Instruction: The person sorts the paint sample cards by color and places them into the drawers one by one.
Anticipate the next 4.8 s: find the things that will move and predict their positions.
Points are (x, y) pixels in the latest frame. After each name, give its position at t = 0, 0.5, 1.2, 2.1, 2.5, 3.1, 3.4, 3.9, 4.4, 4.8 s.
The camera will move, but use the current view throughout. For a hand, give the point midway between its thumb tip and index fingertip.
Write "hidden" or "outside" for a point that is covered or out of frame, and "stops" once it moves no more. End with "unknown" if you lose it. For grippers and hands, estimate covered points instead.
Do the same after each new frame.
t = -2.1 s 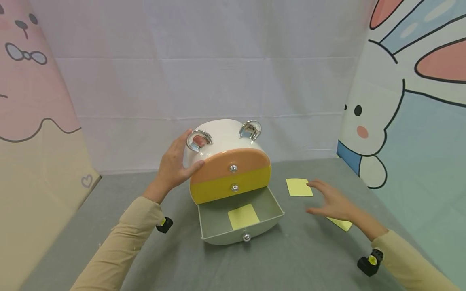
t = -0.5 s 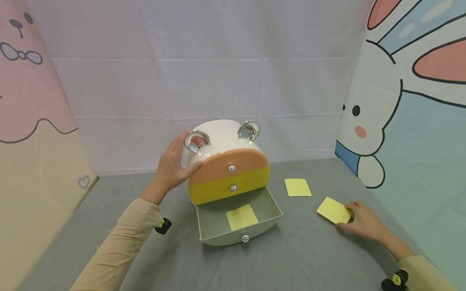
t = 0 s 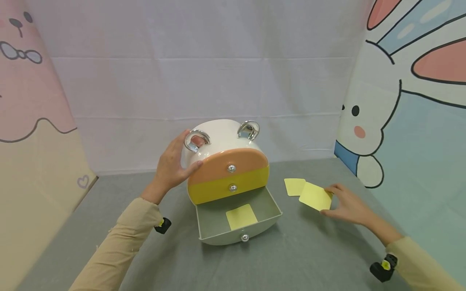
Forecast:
yellow paint sample card: (315, 196) (283, 193) (258, 201) (240, 217) stops
right hand: (321, 201) (290, 196) (264, 201) (264, 201) (276, 192) (298, 188) (301, 187) (302, 186) (299, 187) (298, 188)

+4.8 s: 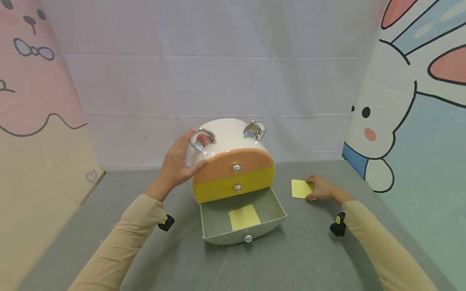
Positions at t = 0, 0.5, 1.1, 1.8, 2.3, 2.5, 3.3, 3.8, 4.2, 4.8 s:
yellow paint sample card: (303, 189) (304, 189) (306, 181) (293, 180) (289, 184) (282, 188) (253, 208) (245, 212) (242, 217) (242, 217)
right hand: (304, 190) (306, 190) (309, 183) (295, 180) (291, 185) (284, 189) (255, 206) (248, 209) (248, 209) (256, 224)

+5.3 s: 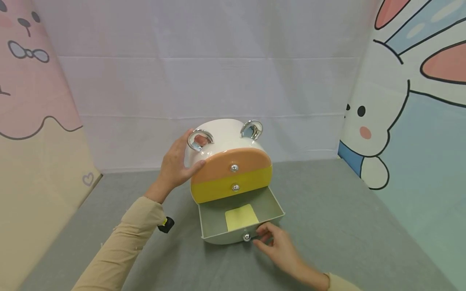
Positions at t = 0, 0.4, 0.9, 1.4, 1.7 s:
right hand: (253, 238) (246, 239) (244, 238) (243, 234) (243, 228)

